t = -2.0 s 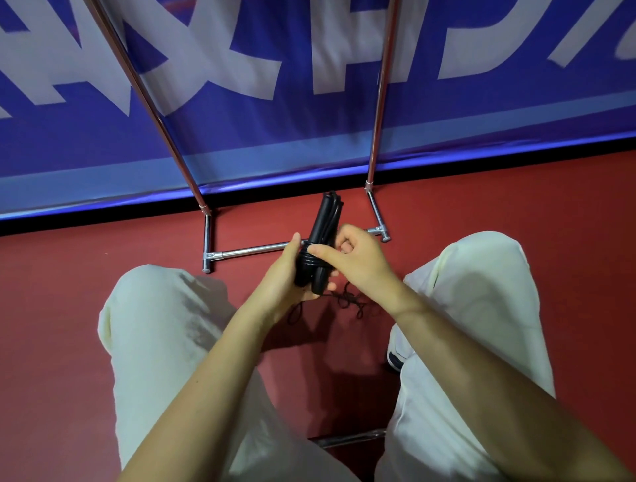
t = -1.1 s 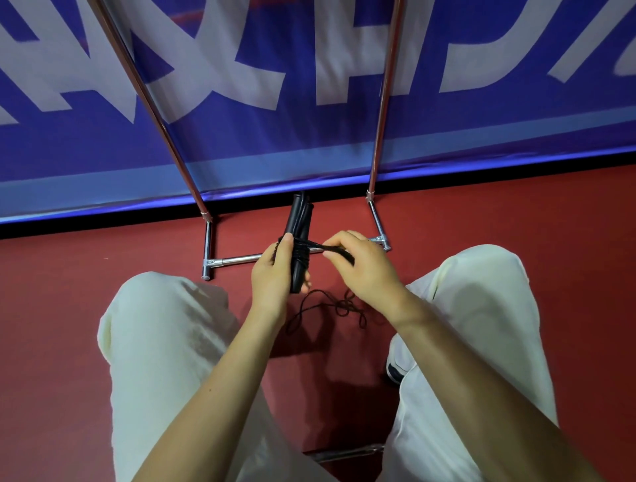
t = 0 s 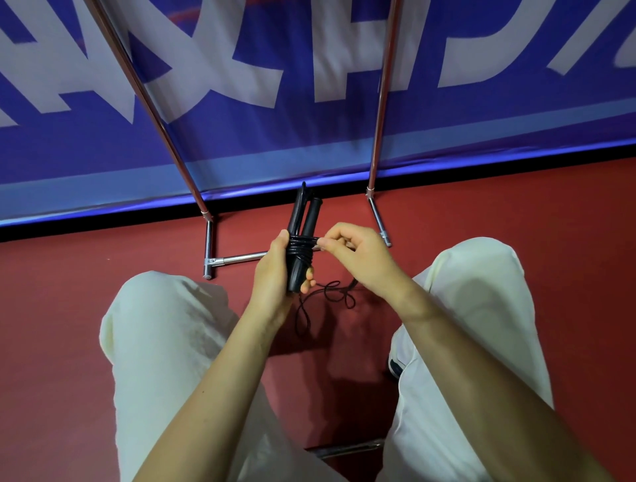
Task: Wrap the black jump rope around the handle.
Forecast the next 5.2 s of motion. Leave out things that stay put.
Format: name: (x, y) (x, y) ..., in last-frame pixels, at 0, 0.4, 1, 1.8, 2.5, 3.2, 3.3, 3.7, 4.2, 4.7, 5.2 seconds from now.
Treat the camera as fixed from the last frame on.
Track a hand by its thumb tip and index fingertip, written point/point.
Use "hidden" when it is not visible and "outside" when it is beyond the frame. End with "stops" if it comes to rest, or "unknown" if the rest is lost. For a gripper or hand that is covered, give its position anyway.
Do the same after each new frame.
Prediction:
black jump rope: (301, 244) (311, 241) (324, 256) (314, 261) (299, 250) (304, 258) (308, 257) (330, 264) (299, 254) (291, 253) (307, 261)
left hand: (285, 229)/(314, 246) (298, 226)/(329, 250) (308, 232)/(340, 291) (297, 239)/(333, 270) (281, 235)/(303, 255) (290, 234)/(324, 273) (286, 229)/(323, 279) (313, 242)/(344, 263) (279, 231)/(323, 256) (281, 235)/(308, 260) (306, 233)/(324, 297)
right hand: (319, 240)/(324, 252) (329, 243)/(332, 261) (325, 258)/(327, 252) (315, 251)/(331, 262) (325, 255)/(313, 265) (301, 256)/(308, 250) (313, 258)/(309, 255) (312, 257)/(327, 257) (322, 247)/(317, 252) (321, 245)/(321, 253) (322, 250)/(304, 242)

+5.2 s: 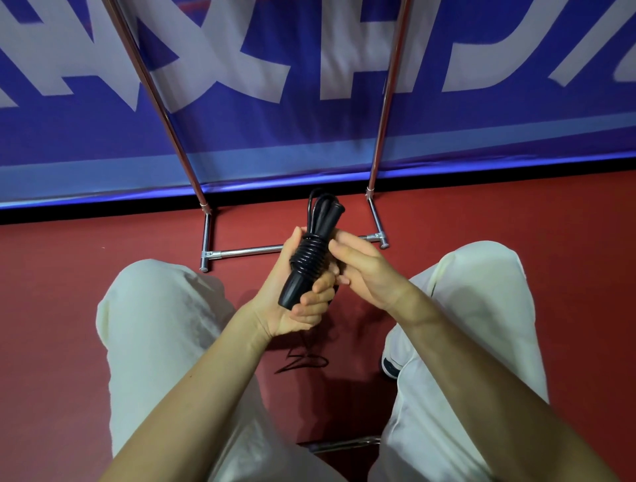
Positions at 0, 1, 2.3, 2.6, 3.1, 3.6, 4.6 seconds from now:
black jump rope: (311, 253) (321, 269) (332, 274) (331, 279) (324, 283) (306, 300) (314, 274)
left hand: (311, 225)/(327, 289) (313, 245)/(335, 264) (322, 246)/(353, 271) (325, 251)/(353, 280) (319, 256)/(330, 287) (315, 271)/(319, 307) (303, 251)/(327, 272)
right hand: (326, 243)/(308, 235) (331, 232)/(329, 241) (340, 222)/(344, 237) (347, 215)/(338, 226) (322, 259)/(333, 259) (324, 280)/(331, 274) (322, 243)/(329, 248)

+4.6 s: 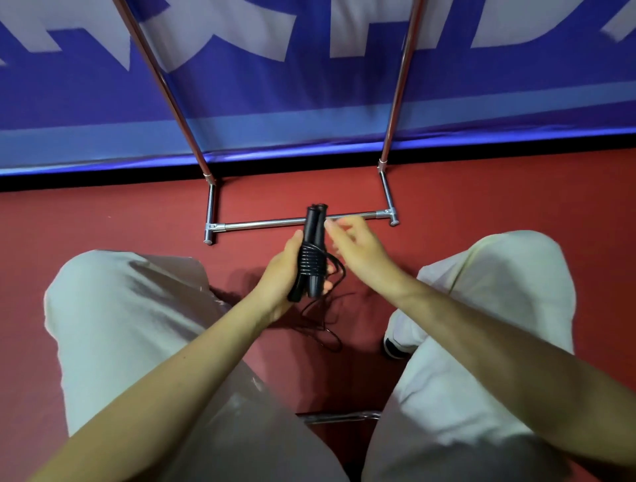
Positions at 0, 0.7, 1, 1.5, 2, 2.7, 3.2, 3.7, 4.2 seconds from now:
black jump rope: (312, 255) (304, 238) (293, 235) (307, 248) (327, 244) (327, 241) (296, 239) (297, 238) (290, 241)
left hand: (301, 231)/(327, 254) (288, 212)/(325, 233) (282, 212)/(314, 234) (309, 206)/(324, 272) (308, 216)/(336, 231) (315, 219)/(346, 231) (290, 214)/(315, 227) (286, 207)/(323, 228) (284, 213)/(308, 234)
right hand: (322, 222)/(330, 227) (328, 222)/(330, 232) (316, 224)/(328, 239) (319, 239)/(316, 233) (317, 219)/(332, 230) (330, 211)/(328, 218) (314, 232)/(315, 240) (326, 217)/(329, 228) (320, 232)/(318, 240)

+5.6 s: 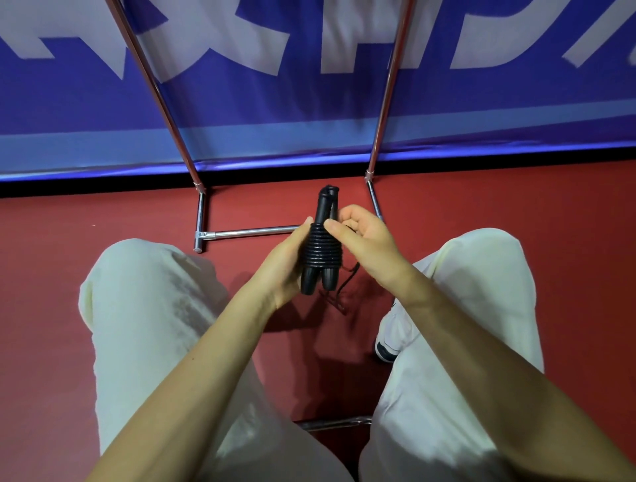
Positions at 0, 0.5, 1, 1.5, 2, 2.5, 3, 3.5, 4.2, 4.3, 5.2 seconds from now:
black jump rope: (323, 241) (299, 234) (312, 255) (313, 252) (297, 244) (320, 252) (298, 245) (298, 246) (317, 258) (316, 258) (293, 265)
left hand: (312, 216)/(338, 227) (287, 204)/(314, 227) unknown
right hand: (327, 222)/(336, 230) (327, 221)/(330, 228) (325, 233)/(318, 236) (314, 232)/(335, 240) (320, 226)/(322, 235) (318, 232)/(340, 233) (322, 230)/(322, 234) (325, 225)/(320, 238) (319, 228)/(331, 236) (317, 231)/(331, 236) (317, 233)/(303, 224)

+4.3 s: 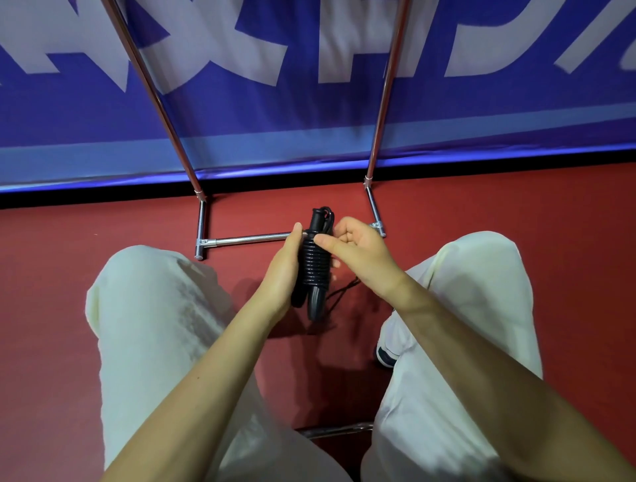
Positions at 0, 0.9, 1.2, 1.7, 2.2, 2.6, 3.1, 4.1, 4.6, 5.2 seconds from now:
black jump rope: (315, 263) (292, 269) (309, 274) (302, 254) (300, 263) (318, 268) (297, 259) (304, 258) (306, 265) (326, 259)
left hand: (301, 223)/(332, 245) (294, 212)/(321, 260) (302, 216)/(337, 279) (282, 225)/(313, 252) (293, 213)/(321, 265) (302, 217)/(349, 251) (283, 215)/(326, 247) (306, 219)/(329, 248) (304, 220)/(333, 258) (312, 230)/(339, 266)
right hand: (316, 236)/(330, 241) (316, 238)/(301, 229) (318, 235)/(310, 239) (321, 229)/(320, 236) (318, 230)/(308, 226) (310, 245)/(324, 245) (311, 239)/(315, 247) (318, 245)/(321, 248) (323, 241)/(328, 248) (321, 247)/(338, 240)

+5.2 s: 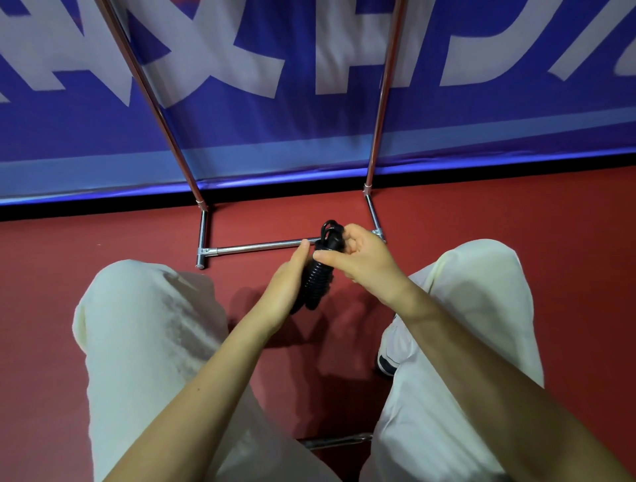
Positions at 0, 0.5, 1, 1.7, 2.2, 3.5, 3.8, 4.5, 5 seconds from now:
black jump rope: (321, 267) (306, 273) (305, 273) (300, 292) (312, 280) (298, 270) (309, 277) (295, 276) (297, 284)
left hand: (307, 239)/(335, 274) (302, 233)/(333, 281) (297, 239)/(323, 259) (309, 247)/(323, 287) (301, 238)/(329, 270) (308, 242)/(309, 252) (306, 245)/(320, 246) (299, 230)/(313, 246) (291, 229)/(313, 262)
right hand: (316, 255)/(332, 248) (323, 238)/(315, 234) (308, 254)/(320, 257) (312, 256)/(298, 247) (310, 249)/(333, 258) (327, 235)/(323, 243) (323, 241)/(327, 252) (325, 242)/(329, 248) (307, 261)/(319, 274)

